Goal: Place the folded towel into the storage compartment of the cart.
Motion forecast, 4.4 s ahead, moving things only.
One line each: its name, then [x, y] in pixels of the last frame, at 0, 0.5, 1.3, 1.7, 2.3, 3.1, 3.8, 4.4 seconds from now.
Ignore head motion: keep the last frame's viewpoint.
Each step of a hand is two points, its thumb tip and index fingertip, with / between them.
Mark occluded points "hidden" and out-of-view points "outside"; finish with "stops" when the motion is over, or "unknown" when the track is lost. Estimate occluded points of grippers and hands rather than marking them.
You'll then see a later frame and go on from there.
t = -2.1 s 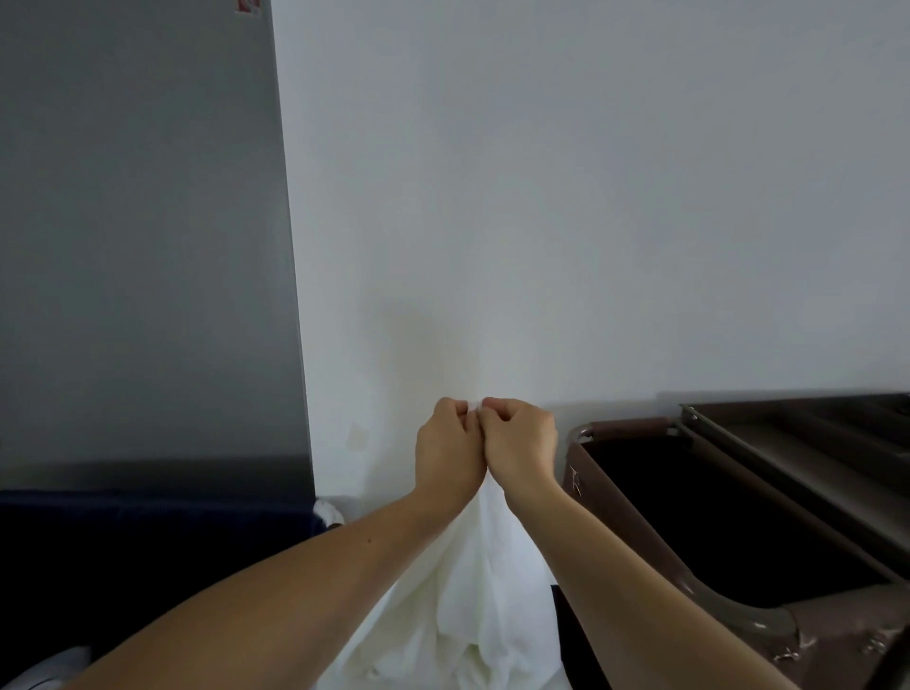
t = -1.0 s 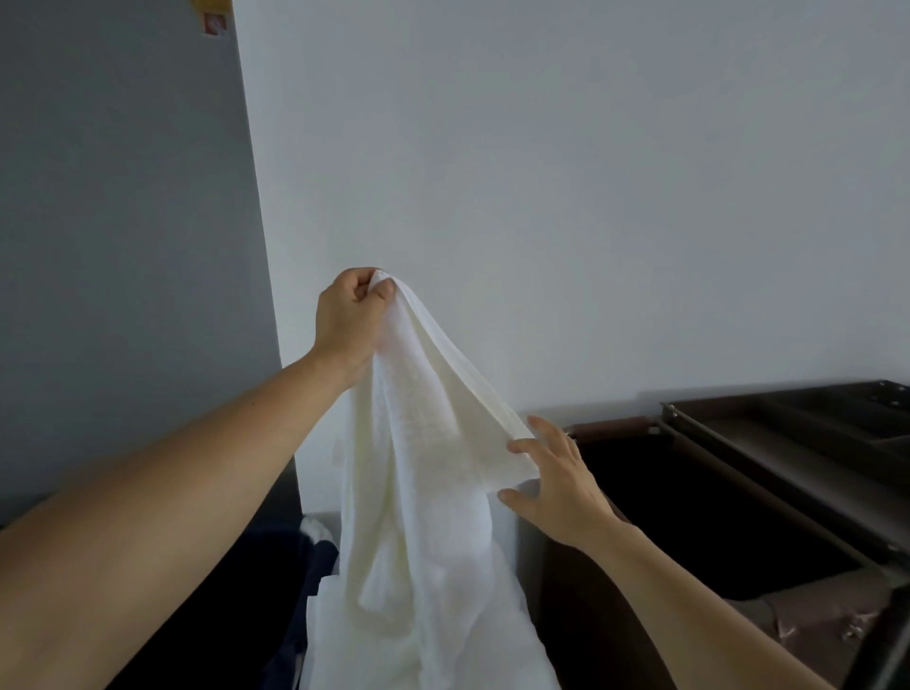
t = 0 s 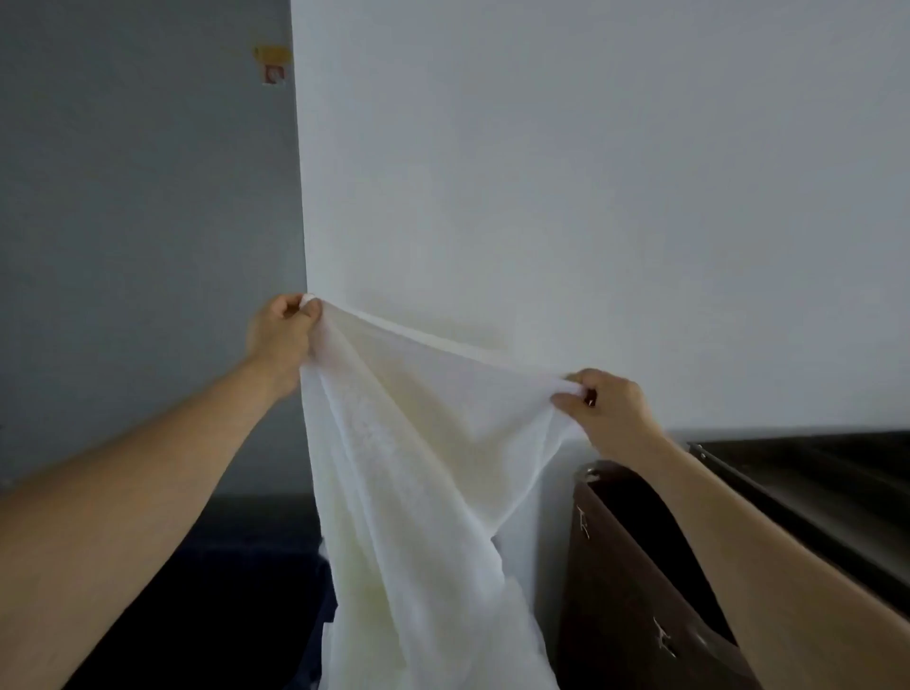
white towel: [427, 484] [419, 399] [459, 393] [471, 416] [473, 524] outside outside [473, 533]
left hand: [314, 299]/[313, 298] [274, 202]/[280, 220] [295, 154]/[303, 169] [294, 191]/[293, 194] [76, 37]/[106, 60] outside outside [222, 179]/[238, 197]
right hand: [556, 397]/[559, 396] [579, 201]/[566, 188] [635, 144]/[639, 129] [632, 163]/[633, 154] [861, 35]/[846, 40] outside outside [711, 155]/[698, 166]

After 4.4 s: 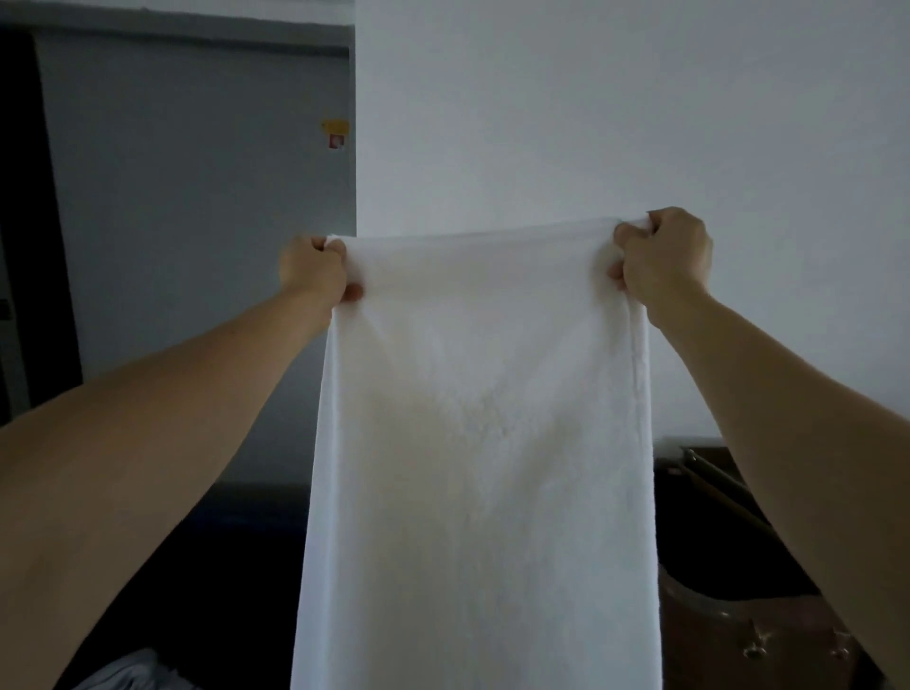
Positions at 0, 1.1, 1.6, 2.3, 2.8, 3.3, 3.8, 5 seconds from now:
white towel: [483, 462] [462, 553] outside [462, 680] [462, 656] [456, 684] outside outside
left hand: [334, 241]/[344, 252] [292, 383]/[293, 384] [282, 575]/[284, 576] [369, 611]/[368, 621] [376, 584]/[375, 586] [381, 618]/[374, 604] [442, 653]/[438, 621] outside
right hand: [628, 229]/[624, 234] [636, 403]/[638, 397] [626, 580]/[632, 586] [544, 625]/[547, 630] [545, 599]/[547, 593] [536, 615]/[544, 607] [490, 648]/[505, 622] outside

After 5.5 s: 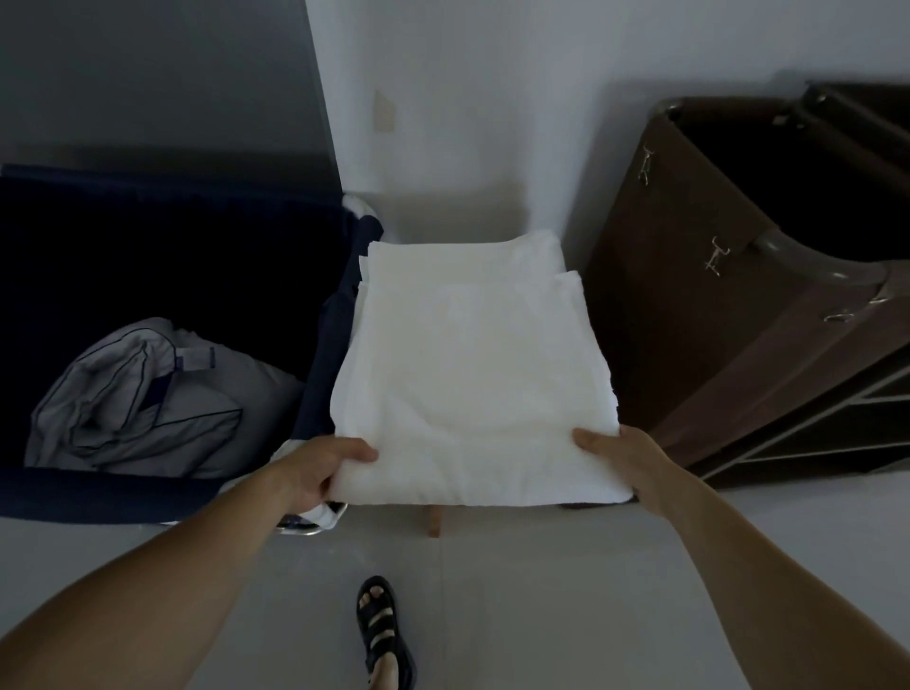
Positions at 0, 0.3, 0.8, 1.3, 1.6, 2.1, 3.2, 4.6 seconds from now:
white towel: [473, 377] [475, 364] [466, 141] [477, 216] [474, 308] [472, 323] [472, 326] [481, 300]
stack of folded white towels: [487, 421] [487, 421] [487, 421] [487, 421] [487, 421] [487, 421] [487, 421] [481, 387]
left hand: [387, 457]/[379, 456] [398, 374]/[388, 390] [344, 74]/[354, 81] [380, 222]/[381, 231] [391, 346]/[383, 358] [388, 366]/[359, 376] [447, 475]/[474, 395] [426, 456]/[449, 449]
right hand: [568, 436]/[577, 442] [576, 392]/[578, 387] [589, 89]/[597, 94] [584, 205]/[584, 196] [572, 329]/[577, 330] [570, 342]/[581, 334] [535, 452]/[514, 375] [529, 401]/[506, 330]

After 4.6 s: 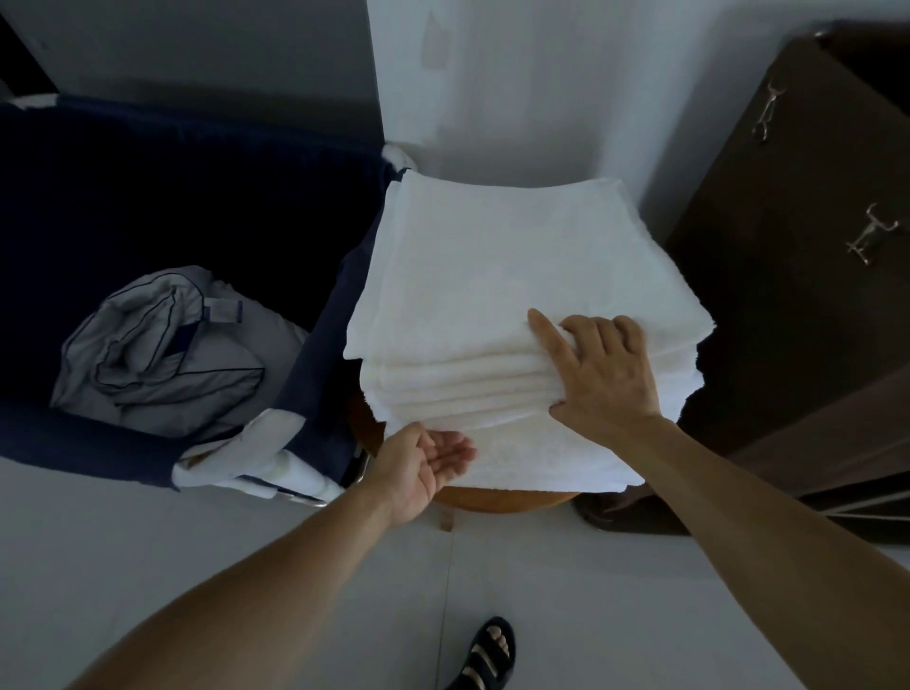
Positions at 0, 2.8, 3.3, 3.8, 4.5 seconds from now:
white towel: [519, 270] hidden hidden [526, 285] [538, 313]
stack of folded white towels: [512, 377] hidden hidden [525, 311] [539, 334]

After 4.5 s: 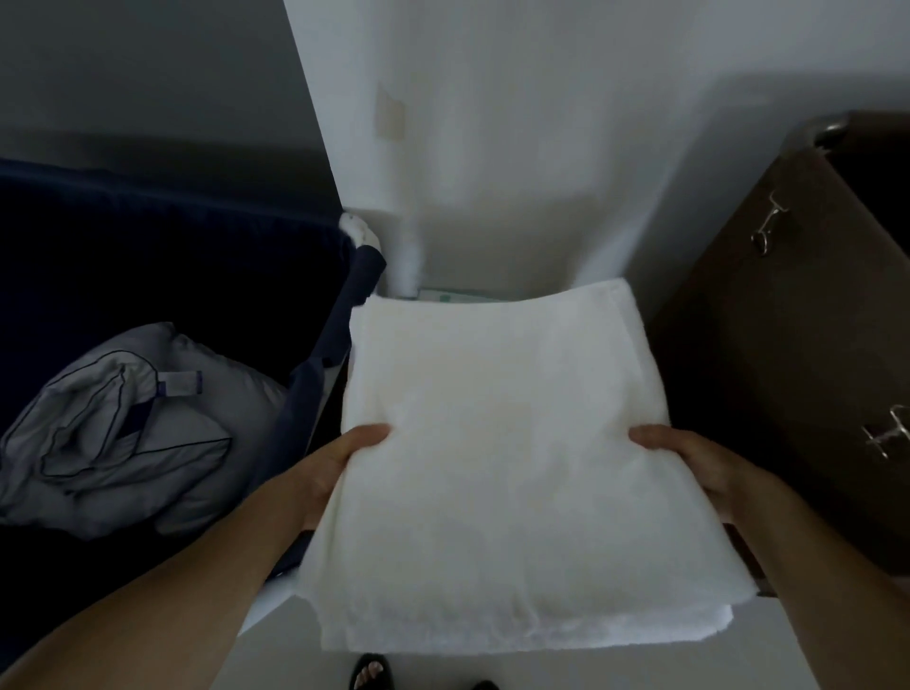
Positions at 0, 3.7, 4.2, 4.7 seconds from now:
white towel: [509, 455] outside outside outside
stack of folded white towels: [512, 477] outside outside outside
left hand: [397, 427]/[406, 449] outside unknown
right hand: [628, 455]/[608, 462] outside unknown

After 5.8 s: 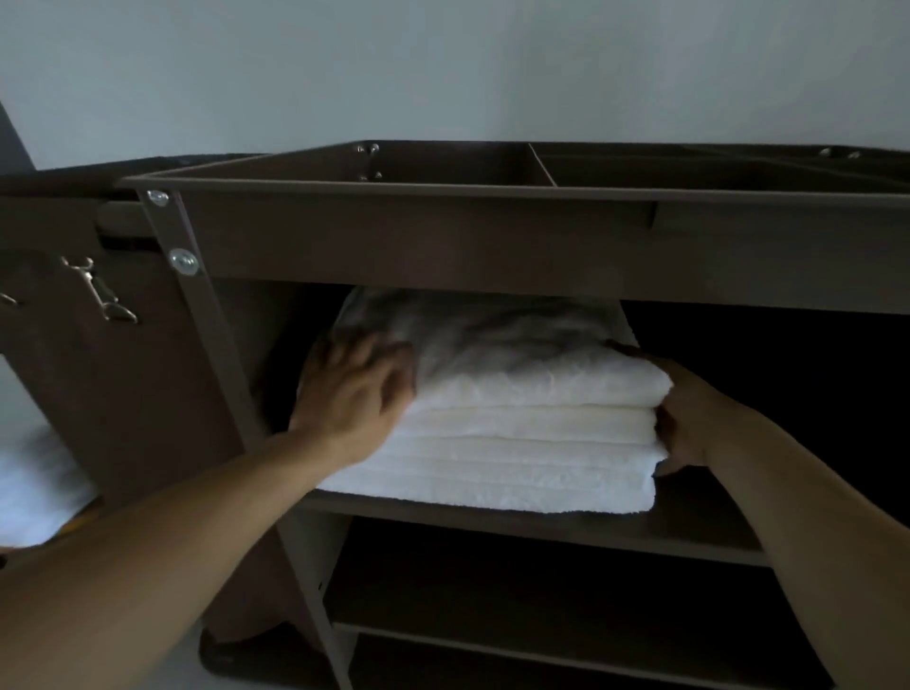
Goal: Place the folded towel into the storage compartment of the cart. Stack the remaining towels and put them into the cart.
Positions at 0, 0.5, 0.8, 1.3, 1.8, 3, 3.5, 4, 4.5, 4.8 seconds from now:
white towel: [498, 353] [454, 349] [445, 348] [433, 350] [192, 311] hidden hidden hidden hidden hidden
stack of folded white towels: [498, 413] [461, 412] [451, 411] [447, 410] [218, 389] hidden hidden hidden hidden hidden
stack of folded white towels: [31, 477] [31, 477] [31, 477] [31, 477] [31, 477] [31, 477] [31, 477] [31, 477] [60, 451] [66, 453]
left hand: [409, 375]/[406, 340] [373, 485]/[388, 365] [355, 482]/[373, 374] [349, 482]/[369, 365] outside outside outside outside outside outside
right hand: [602, 349]/[591, 387] [586, 389]/[568, 383] [575, 375]/[559, 388] [577, 365]/[602, 371] outside outside outside [25, 369]/[105, 348] [76, 378]/[156, 398] [83, 385]/[118, 428]

